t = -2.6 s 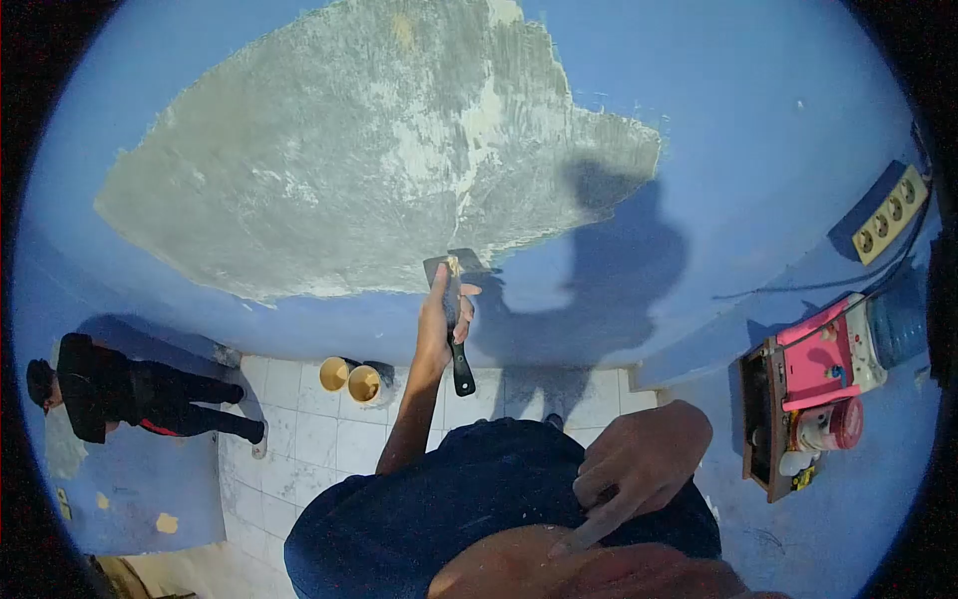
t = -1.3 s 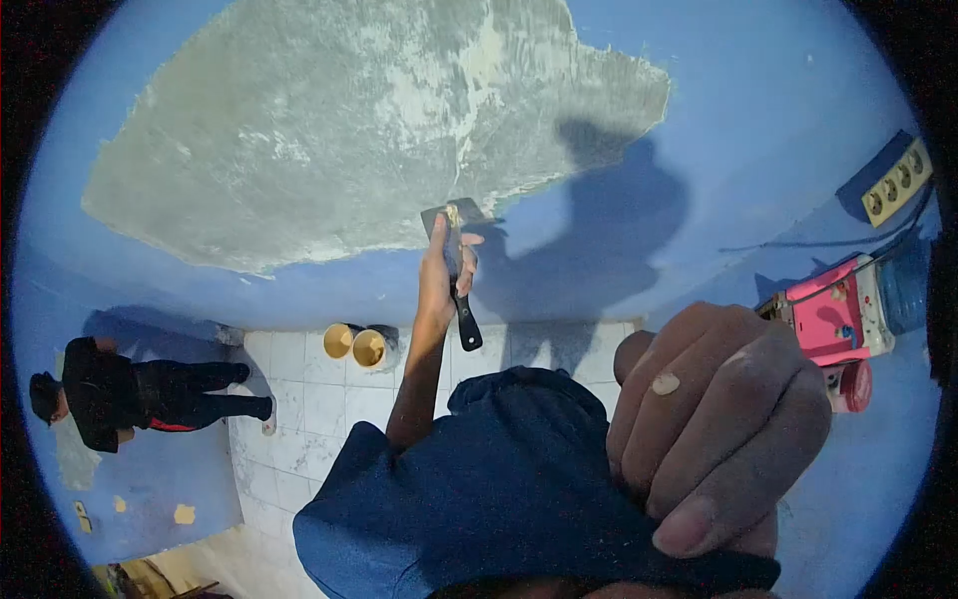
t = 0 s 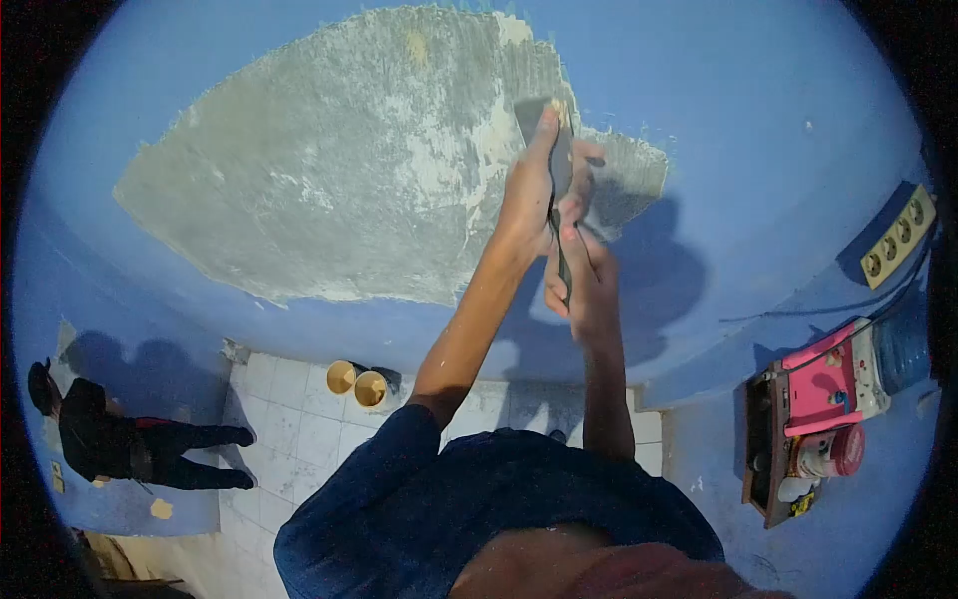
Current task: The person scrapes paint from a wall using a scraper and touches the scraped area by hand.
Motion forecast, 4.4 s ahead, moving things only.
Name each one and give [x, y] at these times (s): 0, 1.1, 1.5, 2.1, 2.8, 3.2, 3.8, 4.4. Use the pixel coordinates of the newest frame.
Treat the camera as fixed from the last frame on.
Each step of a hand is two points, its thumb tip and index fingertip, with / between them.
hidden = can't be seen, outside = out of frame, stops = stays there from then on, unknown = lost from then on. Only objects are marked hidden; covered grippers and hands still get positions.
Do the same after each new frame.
metal scraper with black handle: [557, 187] [561, 199] [562, 155] [561, 167] [565, 173] [556, 137] [554, 152] [565, 166]
left hand: [546, 112]/[599, 156] [557, 118]/[594, 168] [556, 77]/[596, 127] [560, 95]/[596, 148] [557, 86]/[591, 126] [543, 67]/[589, 110] [542, 80]/[587, 121] [557, 91]/[598, 132]
right hand: [572, 227]/[553, 258] [576, 223]/[557, 257] [576, 201]/[555, 244] [579, 210]/[560, 253] [577, 208]/[560, 249] [581, 195]/[557, 236] [572, 212]/[547, 247] [583, 200]/[558, 249]

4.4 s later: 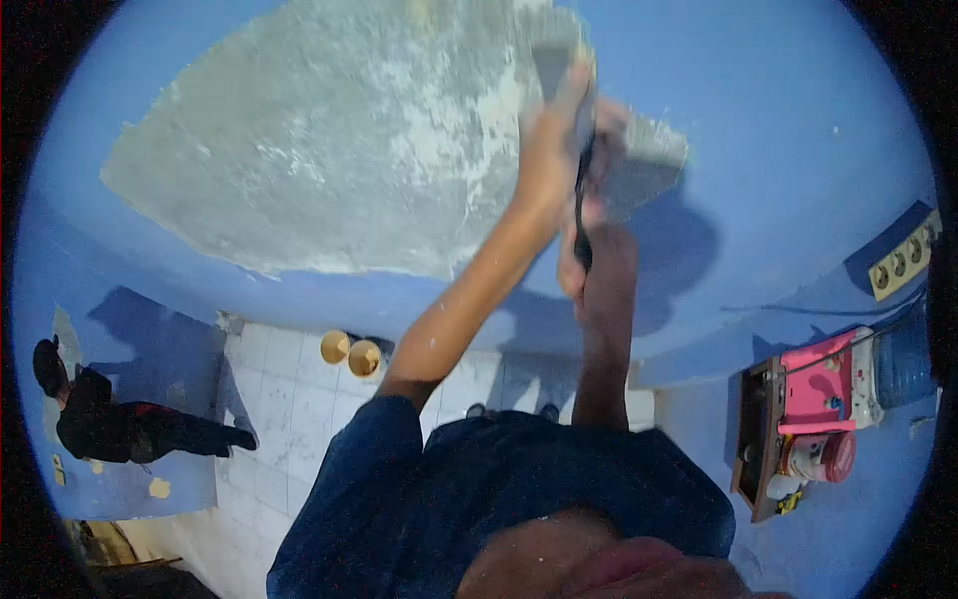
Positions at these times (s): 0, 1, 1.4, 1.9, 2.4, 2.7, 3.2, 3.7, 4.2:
metal scraper with black handle: [581, 147] [543, 115] [552, 140] [550, 117] [542, 109] [548, 79] [549, 60] [540, 84] [530, 98]
left hand: [578, 65]/[620, 112] [552, 25]/[594, 84] [559, 41]/[592, 95] [556, 39]/[590, 91] [550, 16]/[581, 59] outside/[589, 50] outside/[586, 17] outside/[580, 28] outside/[567, 33]
right hand: [598, 185]/[568, 236] [535, 186]/[533, 208] [559, 177]/[541, 222] [551, 176]/[539, 212] [551, 159]/[537, 223] [558, 137]/[540, 202] [556, 120]/[542, 183] [544, 133]/[532, 195] [514, 159]/[519, 205]

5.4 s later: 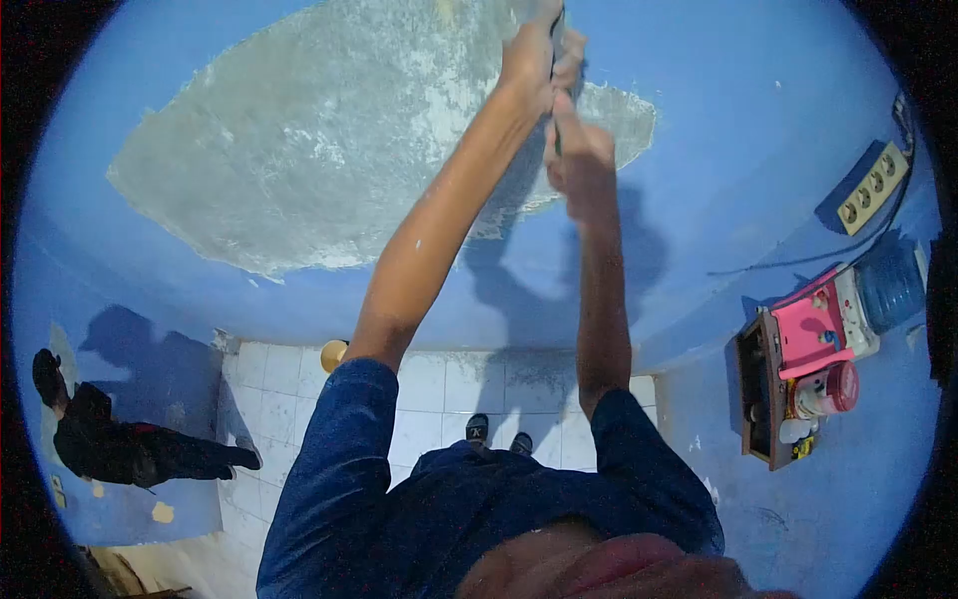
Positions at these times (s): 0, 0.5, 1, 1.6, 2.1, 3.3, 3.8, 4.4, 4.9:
metal scraper with black handle: [554, 66] [564, 90] [564, 115] [573, 125] [558, 119] [622, 230] [557, 332] [499, 413] outside
left hand: [555, 10]/[575, 49] [564, 29]/[580, 64] [560, 64]/[594, 93] [562, 71]/[594, 105] [558, 74]/[579, 99] [441, 412]/[443, 410] [388, 488]/[400, 491] [386, 456]/[393, 458] [158, 408]/[148, 312]
right hand: [563, 101]/[556, 146] [567, 123]/[556, 164] [572, 149]/[556, 181] [585, 160]/[575, 207] [560, 151]/[546, 183] [599, 254]/[599, 262] [556, 507]/[559, 511] [492, 422]/[500, 427] [755, 592]/[788, 537]

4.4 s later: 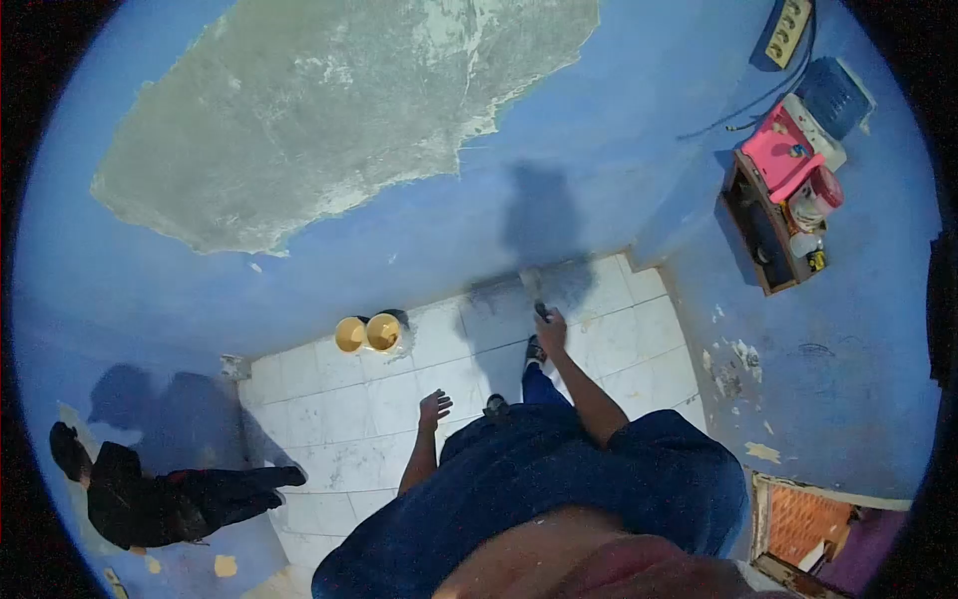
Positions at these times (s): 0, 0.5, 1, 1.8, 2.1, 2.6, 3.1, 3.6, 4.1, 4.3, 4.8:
metal scraper with black handle: [537, 299] [857, 208] [823, 93] [791, 34] [758, 102] [639, 321] [587, 287] [510, 349] [563, 338] [572, 293] [587, 139]
left hand: [438, 388]/[444, 391] [270, 120]/[258, 73] [724, 65]/outside outside outside [480, 356]/[470, 361] [466, 301]/[467, 305] [418, 451]/[407, 452] [425, 382]/[431, 388] [472, 374]/[479, 364] [532, 133]/[555, 147]
right hand: [534, 310]/[542, 314] [840, 190]/[826, 158] [883, 164]/[871, 115] [841, 97]/[801, 56] [749, 83]/[715, 73] [600, 335]/[605, 332] [579, 291]/[579, 296] [508, 361]/[515, 365] [560, 337]/[552, 346] [569, 296]/[563, 308] [589, 155]/[582, 163]

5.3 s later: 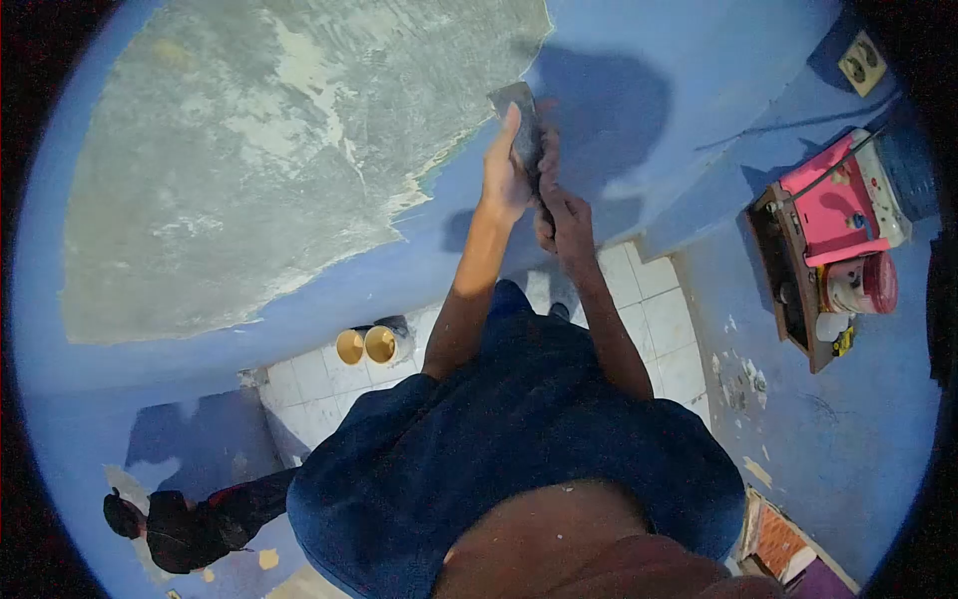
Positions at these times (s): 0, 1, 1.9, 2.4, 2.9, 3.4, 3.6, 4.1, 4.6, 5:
metal scraper with black handle: [530, 162] [522, 146] [569, 135] [543, 114] [588, 103] [605, 69] [613, 72] [604, 74] [506, 163] [506, 154]
left hand: [505, 107]/[556, 113] [516, 89]/[546, 121] [277, 197]/[238, 205] [259, 213]/[229, 223] stops
right hand: [547, 184]/[537, 212] [528, 186]/[518, 210] [564, 133]/[566, 125] [548, 69]/[541, 105] [576, 65]/[581, 75] [568, 53]/[584, 57] [572, 59]/[582, 55] [564, 60]/[578, 68] [497, 114]/[501, 145] [506, 102]/[495, 142]

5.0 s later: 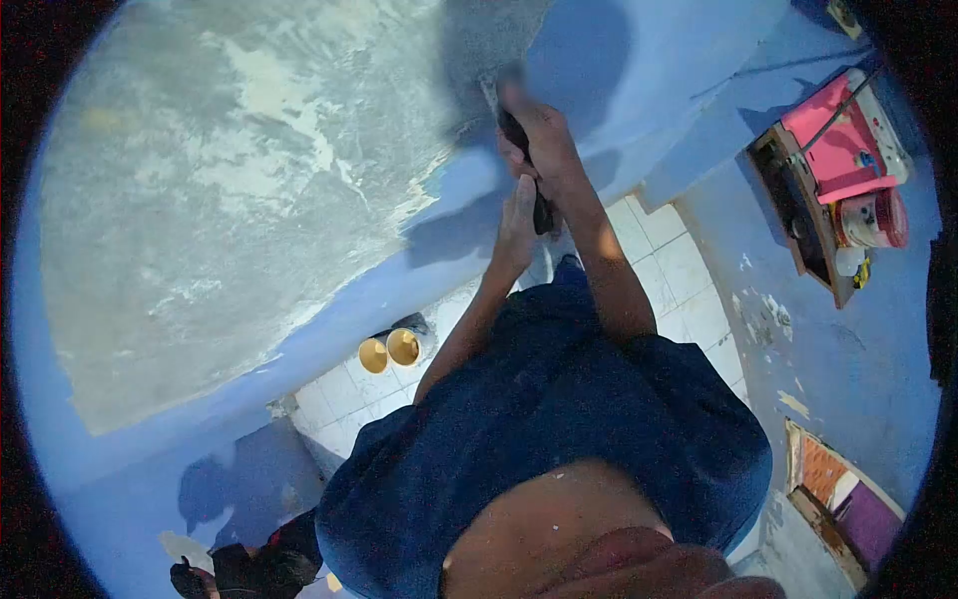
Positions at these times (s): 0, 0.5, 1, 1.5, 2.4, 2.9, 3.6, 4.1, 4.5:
metal scraper with black handle: [519, 142] [531, 65] [543, 159] [547, 139] [553, 143] [556, 142] [561, 141] [566, 147] [572, 137]
left hand: [514, 175]/[546, 198] [526, 132]/[543, 170] [522, 182]/[544, 228] [538, 167]/[559, 207] [539, 159]/[568, 191] [541, 159]/[572, 188] [552, 151]/[585, 174] [569, 175]/[594, 199] [569, 183]/[586, 203]
right hand: [512, 85]/[506, 131] [536, 34]/[516, 82] [546, 100]/[539, 109] [537, 81]/[540, 92] [584, 102]/[588, 60] [581, 138]/[572, 94] [574, 182]/[553, 123] [558, 195]/[543, 144] [550, 219]/[563, 203]

